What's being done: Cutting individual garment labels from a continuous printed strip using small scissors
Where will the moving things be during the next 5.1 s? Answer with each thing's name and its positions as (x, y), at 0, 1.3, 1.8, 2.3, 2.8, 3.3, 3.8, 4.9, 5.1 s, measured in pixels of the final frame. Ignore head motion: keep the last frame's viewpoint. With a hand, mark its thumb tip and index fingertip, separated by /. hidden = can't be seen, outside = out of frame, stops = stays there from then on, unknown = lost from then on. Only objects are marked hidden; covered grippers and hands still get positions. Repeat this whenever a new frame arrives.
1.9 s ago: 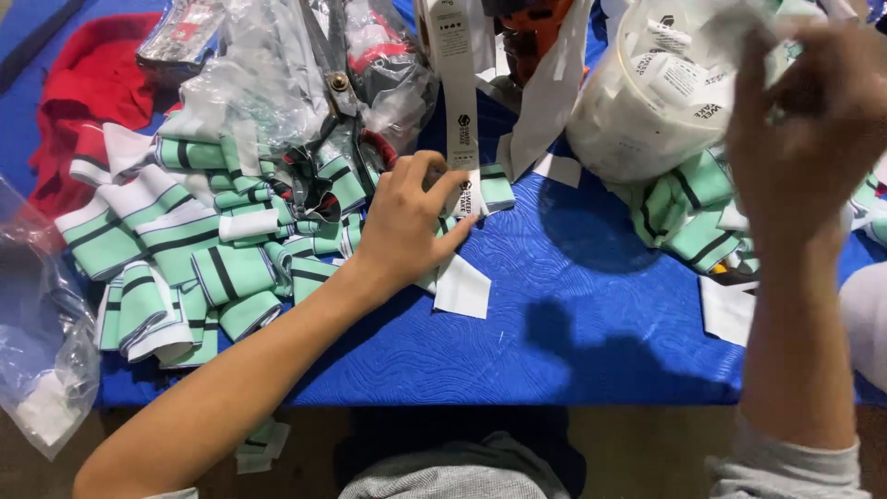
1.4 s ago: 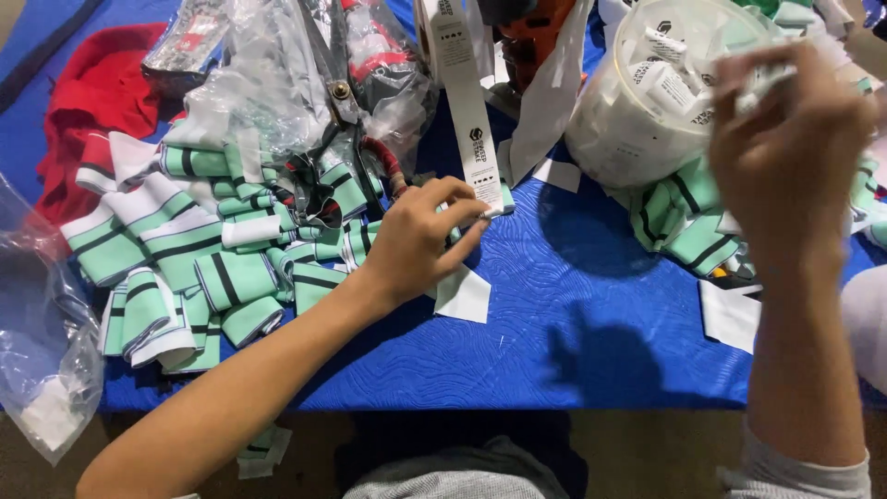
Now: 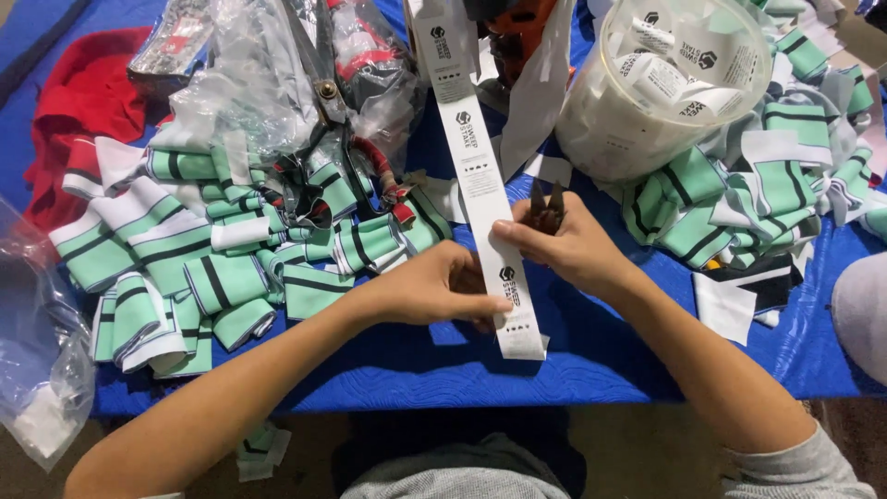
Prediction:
small red and black thread snips: (546, 208) (548, 200) (548, 206) (541, 214) (526, 238) (529, 267) (530, 266) (512, 264) (512, 263)
long white printed label strip: (481, 180) (480, 207) (486, 213) (480, 214) (485, 217) (481, 226) (474, 221) (487, 229) (487, 230)
left hand: (513, 311)/(513, 306) (495, 232)/(500, 239) (497, 252)/(472, 207) (484, 253)/(502, 228) (495, 268)/(502, 228) (495, 290)/(508, 232) (490, 258)/(497, 220) (492, 279)/(503, 231) (491, 278)/(503, 230)
right hand: (493, 228)/(507, 250) (513, 203)/(501, 245) (494, 226)/(493, 229) (540, 185)/(514, 195) (545, 246)/(516, 245) (543, 270)/(520, 278) (546, 271)/(521, 270) (523, 275)/(504, 256) (527, 273)/(507, 259)

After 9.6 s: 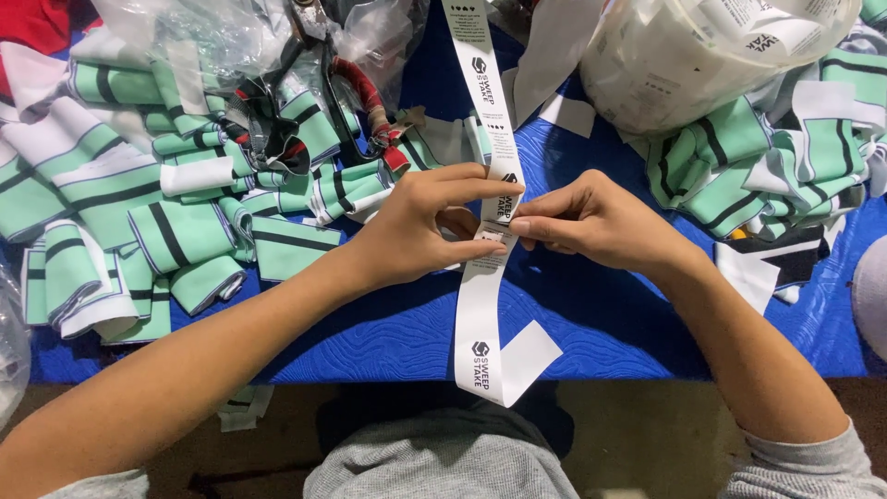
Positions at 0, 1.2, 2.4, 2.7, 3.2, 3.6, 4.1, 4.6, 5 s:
small red and black thread snips: (509, 223) (506, 220) hidden hidden hidden (568, 188) stops
long white printed label strip: (502, 187) (490, 119) (434, 40) (451, 37) (451, 57) stops
white printed garment label: hidden (482, 327) (512, 220) (505, 210) (499, 213) (518, 188) (508, 192) (519, 190) (534, 161)
left hand: (502, 246)/(521, 186) (501, 245)/(521, 182) (460, 128)/(447, 70) (488, 164)/(448, 91) (489, 192)/(505, 180) (498, 198)/(502, 187) (496, 193)/(507, 182) (500, 200)/(504, 193) (492, 186)/(498, 167)
right hand: (526, 232)/(499, 219) (522, 228)/(497, 217) (525, 210)/(496, 205) (566, 179)/(541, 143) (555, 195)/(539, 147) (542, 181)/(540, 159) (555, 151)/(547, 157) (547, 162)/(554, 148) (598, 118)/(569, 146)

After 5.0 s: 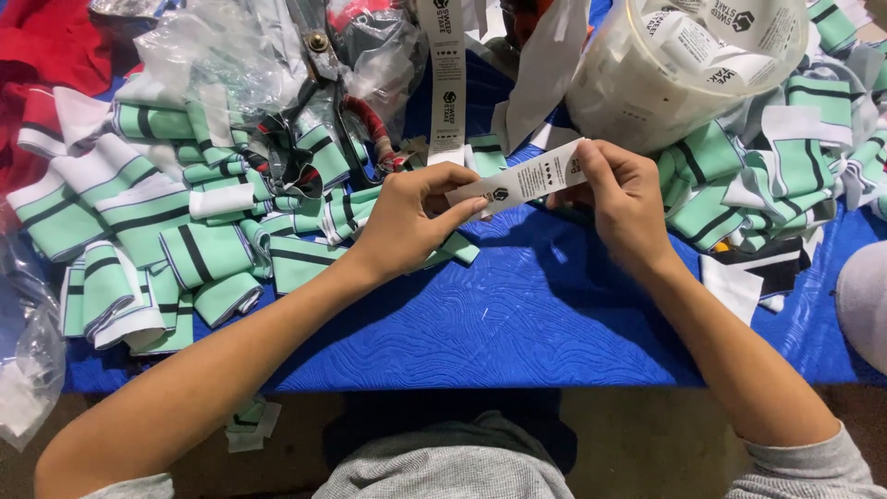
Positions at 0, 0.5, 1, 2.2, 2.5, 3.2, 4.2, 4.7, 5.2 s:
white printed garment label: (524, 182) (523, 172) (515, 166) (513, 197) (510, 245) (515, 218) (711, 48) (731, 15) (731, 15)
left hand: (486, 205)/(492, 188) (476, 194)/(483, 170) (458, 175)/(464, 156) (511, 225)/(511, 216) (491, 216)/(506, 197) (498, 224)/(508, 190) (485, 199)/(490, 179) (474, 206)/(467, 164) (469, 204)/(475, 188)
right hand: (580, 142)/(556, 168) (577, 145)/(566, 148) (568, 151)/(563, 150) (516, 209)/(515, 188) (534, 225)/(515, 229) (530, 204)/(523, 188) (718, 46)/(706, 28) (665, 70)/(672, 105) (559, 143)/(589, 149)

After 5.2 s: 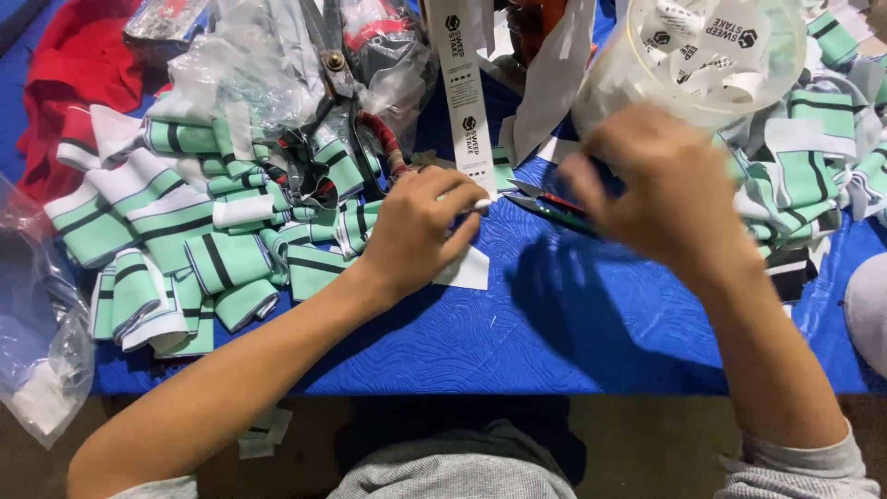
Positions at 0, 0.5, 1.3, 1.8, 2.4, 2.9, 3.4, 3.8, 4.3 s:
small red and black thread snips: (552, 207) (581, 162) (584, 175) (583, 166) (558, 239) (553, 249) (548, 254) (542, 262) (532, 259)
long white printed label strip: (467, 111) (482, 124) (512, 158) (512, 166) (516, 178) (500, 177) (501, 183) (506, 186) (505, 192)
left hand: (478, 214)/(484, 199) (506, 231)/(504, 225) (496, 215)/(502, 199) (513, 245)/(487, 204) (507, 261)/(527, 212) (506, 256)/(518, 226) (508, 265)/(517, 239) (509, 270)/(524, 239) (511, 275)/(526, 243)
right hand: (564, 156)/(593, 162) (580, 167)/(598, 172) (527, 193)/(539, 220) (535, 173)/(536, 197) (575, 248)/(544, 235) (567, 257)/(538, 252) (562, 264)/(536, 251) (553, 270)/(527, 262) (540, 267)/(518, 265)

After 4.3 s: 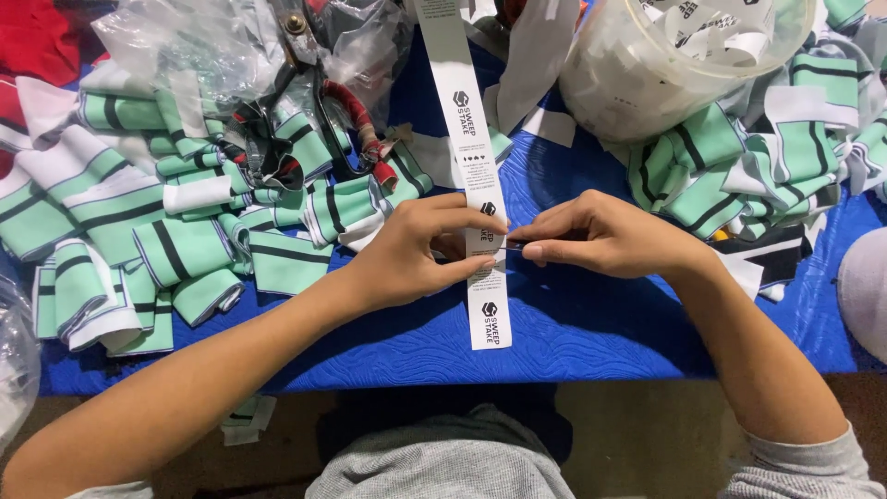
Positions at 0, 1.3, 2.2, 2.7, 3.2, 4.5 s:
right hand: (524, 252)/(501, 249) (513, 247)/(532, 269) (511, 251)/(542, 273) stops

